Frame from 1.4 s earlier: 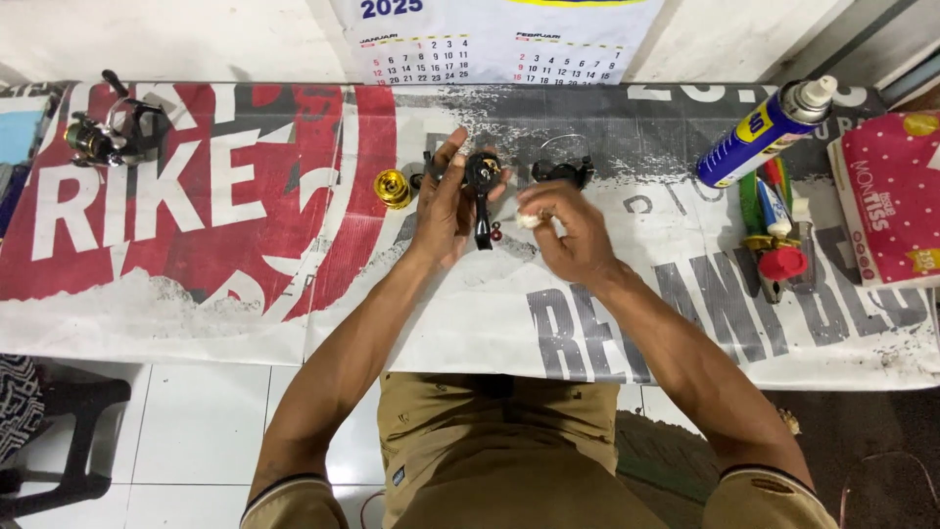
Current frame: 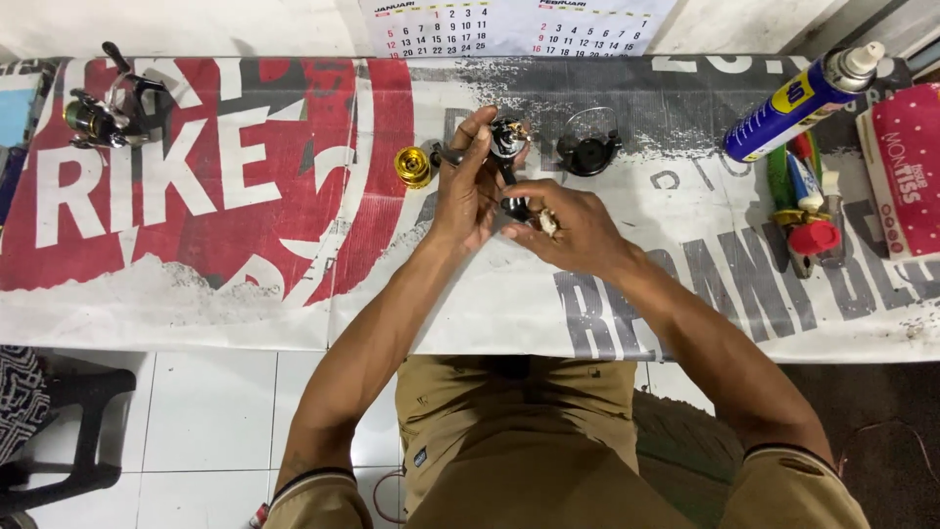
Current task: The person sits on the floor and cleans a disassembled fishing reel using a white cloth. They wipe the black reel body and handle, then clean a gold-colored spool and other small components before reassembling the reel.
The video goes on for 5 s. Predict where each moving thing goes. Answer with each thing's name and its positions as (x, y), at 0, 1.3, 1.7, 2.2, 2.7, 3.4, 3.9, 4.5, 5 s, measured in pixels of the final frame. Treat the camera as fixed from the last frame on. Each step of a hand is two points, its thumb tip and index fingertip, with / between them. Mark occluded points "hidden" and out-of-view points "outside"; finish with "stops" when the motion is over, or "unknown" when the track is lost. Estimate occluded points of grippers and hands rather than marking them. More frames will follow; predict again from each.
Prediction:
gold reel spool: (413, 166) (413, 166) (410, 166) (419, 166) (443, 175) (475, 172) (484, 179) (471, 208) (463, 184)
crumpled white cloth: (546, 220) (548, 199) (541, 217) (590, 207) (509, 196) (493, 177) (506, 177) (506, 163) (507, 150)
left hand: (483, 131)/(490, 104) (433, 200)/(400, 152) (417, 185)/(406, 143) (434, 175)/(420, 145) (457, 184)/(457, 150) (480, 181)/(485, 150) (489, 188)/(496, 159) (513, 208)/(488, 201) (504, 188)/(486, 177)
right hand: (510, 219)/(510, 189) (513, 197)/(505, 185) (516, 213)/(502, 198) (570, 193)/(559, 184) (516, 197)/(488, 172) (493, 167)/(483, 169) (506, 171)/(499, 168) (480, 215)/(484, 217) (513, 164)/(499, 151)

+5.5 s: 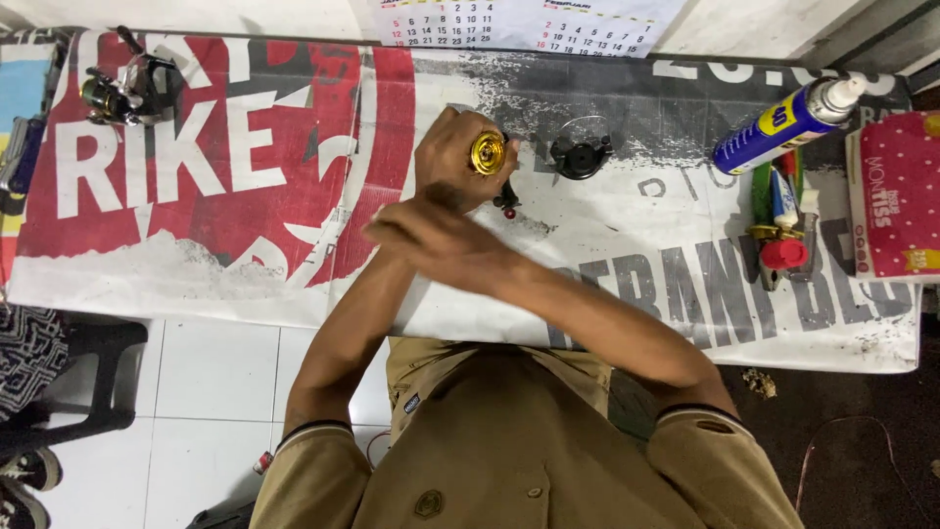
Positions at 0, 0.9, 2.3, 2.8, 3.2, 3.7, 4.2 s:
gold reel spool: (488, 153) (441, 168) (375, 130) (379, 129) (388, 129) (410, 133) (412, 145)
crumpled white cloth: (495, 163) (489, 169) (543, 153) (541, 154) (542, 157) (568, 139) (595, 138)
left hand: (516, 142)/(497, 142) (475, 158)/(459, 159) (400, 113)/(381, 88) (405, 111)/(383, 87) (419, 113)/(401, 98) (443, 137)/(412, 108) (434, 161)/(432, 106)
right hand: (371, 242)/(367, 225) (501, 175)/(489, 152) (551, 157)/(550, 144) (546, 160)/(546, 147) (545, 159)/(543, 145) (574, 144)/(578, 124) (599, 146)/(602, 120)

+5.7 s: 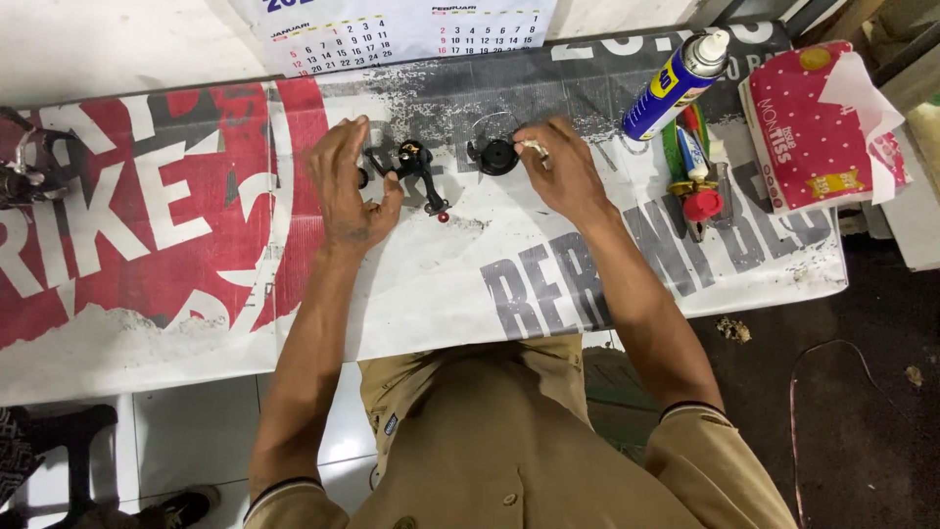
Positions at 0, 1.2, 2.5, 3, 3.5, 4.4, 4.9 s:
black reel rotor with wire bail: (496, 156) (505, 149) (505, 152) (510, 152) (476, 164) (477, 170) (470, 173)
crumpled white cloth: (535, 148) (551, 157) (562, 153) (574, 141) (556, 168) (500, 185) (551, 182)
left hand: (387, 171)/(366, 123) (500, 172)/(495, 119) (496, 174)/(500, 129) (517, 173)/(512, 124) (491, 179)/(471, 129) (488, 178)/(478, 146) (486, 192)/(469, 150)
right hand: (524, 148)/(516, 141) (520, 175)/(517, 144) (531, 155)/(539, 145) (541, 125)/(541, 102) (549, 174)/(555, 122) (504, 179)/(489, 172) (546, 189)/(543, 167)

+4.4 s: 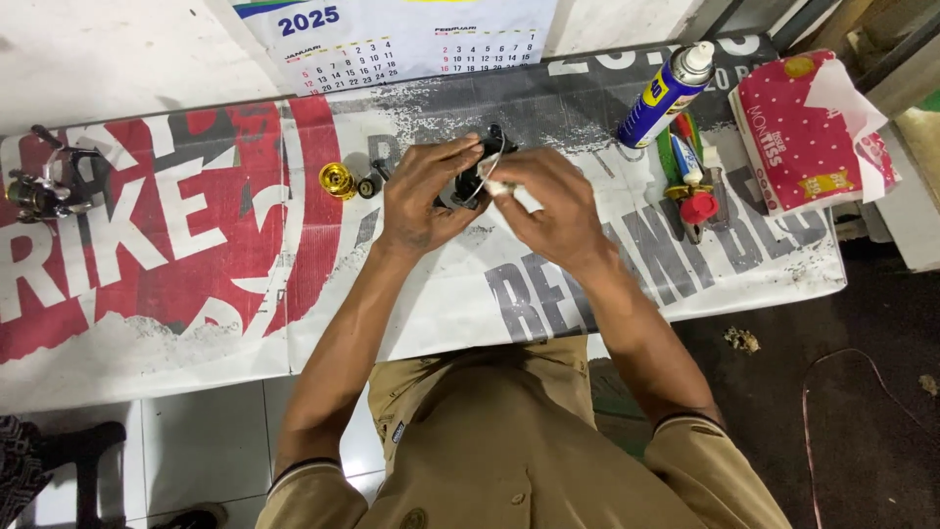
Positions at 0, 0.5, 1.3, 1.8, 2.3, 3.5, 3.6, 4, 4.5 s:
black fishing reel body with handle: (380, 168) (380, 168) (380, 168) (380, 168) (380, 168) (402, 169) (398, 165) (427, 147) (426, 160)
black reel rotor with wire bail: (476, 173) (470, 176) (472, 195) (526, 235) (497, 208) (496, 178) stops
crumpled white cloth: (498, 187) (546, 183) (579, 197) (596, 204) (547, 193) hidden hidden hidden hidden
left hand: (487, 181)/(477, 151) (485, 194)/(468, 154) (489, 210)/(478, 174) (525, 251)/(524, 215) (497, 235)/(483, 178) (421, 260)/(427, 250) (406, 248)/(422, 243) (382, 194)/(386, 176) (388, 188)/(383, 117)
right hand: (502, 182)/(487, 174) (541, 189)/(538, 168) (492, 191)/(471, 198) (591, 200)/(584, 174) (518, 203)/(512, 177) (448, 218)/(419, 209) (442, 211)/(413, 207) (452, 214)/(434, 215) (454, 235)/(433, 237)

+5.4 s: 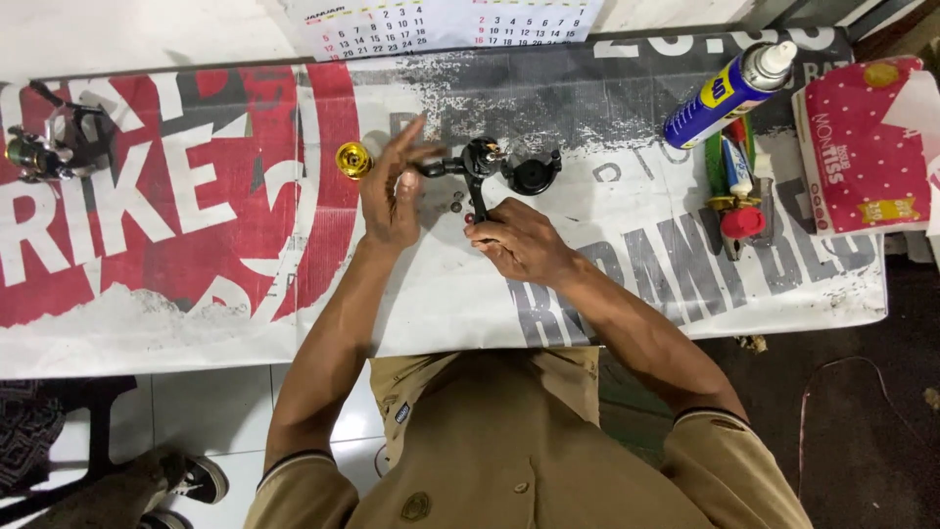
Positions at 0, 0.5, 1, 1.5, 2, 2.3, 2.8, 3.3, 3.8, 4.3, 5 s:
black fishing reel body with handle: (480, 157) (450, 177) (433, 188) (430, 178) (423, 184) (435, 178) (444, 187) (464, 195) (460, 186) (456, 198) (454, 195)
crumpled white cloth: hidden (454, 246) (443, 250) (448, 229) (453, 207) (456, 194) (471, 192) (493, 203) (496, 174) (457, 175) (480, 195)
left hand: (407, 177)/(416, 122) (454, 184)/(475, 181) (425, 193)/(441, 192) (431, 192)/(455, 154) (445, 197)/(448, 211) (453, 199)/(452, 213) (462, 200)/(468, 186) (486, 219)/(494, 200) (480, 209)/(476, 169) (465, 202)/(453, 170) (455, 206)/(451, 172)
right hand: (484, 241)/(469, 236) (437, 251)/(431, 247) (424, 265)/(405, 260) (437, 271)/(410, 240) (433, 214)/(408, 184) (469, 183)/(449, 171) (487, 202)/(456, 177) (529, 196)/(495, 197) (503, 185)/(490, 148) (461, 177)/(439, 154) (461, 197)/(441, 186)

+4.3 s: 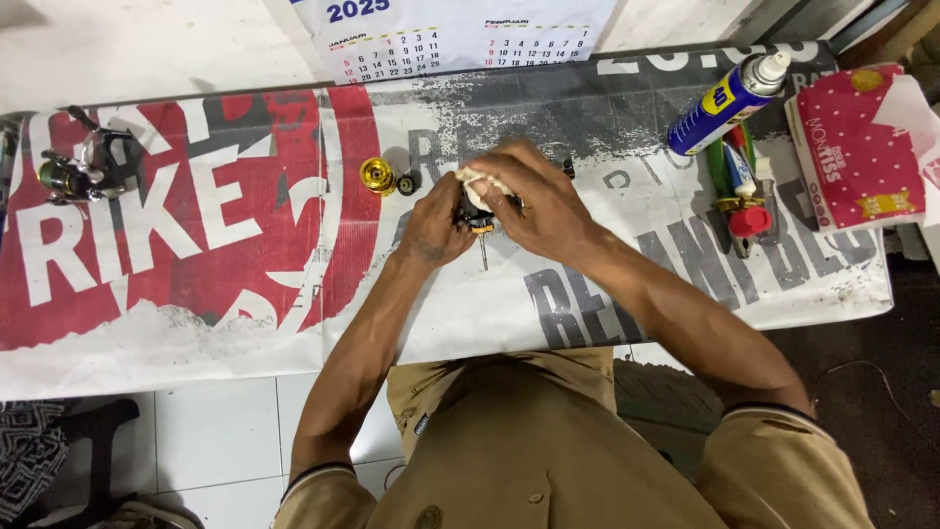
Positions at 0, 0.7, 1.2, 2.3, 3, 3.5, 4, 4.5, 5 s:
black fishing reel body with handle: (476, 209) (474, 205) (458, 218) (456, 195) (461, 211) (475, 207) (489, 202) (489, 192) (481, 198)
crumpled white cloth: (482, 184) (505, 200) hidden (494, 223) (490, 191) (483, 177) (519, 205) (518, 214) (506, 209)
left hand: (482, 213)/(471, 183) (473, 217)/(469, 185) (506, 229)/(494, 198) (444, 221)/(461, 207) (437, 196)/(465, 196) (487, 224)/(492, 225) (499, 232)/(512, 194) (489, 208)/(479, 243) (492, 226)/(481, 247)
right hand: (485, 186)/(466, 164) (487, 204)/(470, 193) (478, 204)/(452, 196) (504, 215)/(483, 200) (505, 200)/(480, 176) (507, 216)/(478, 195) (517, 212)/(507, 190) (508, 219)/(504, 207) (505, 212)/(499, 202)

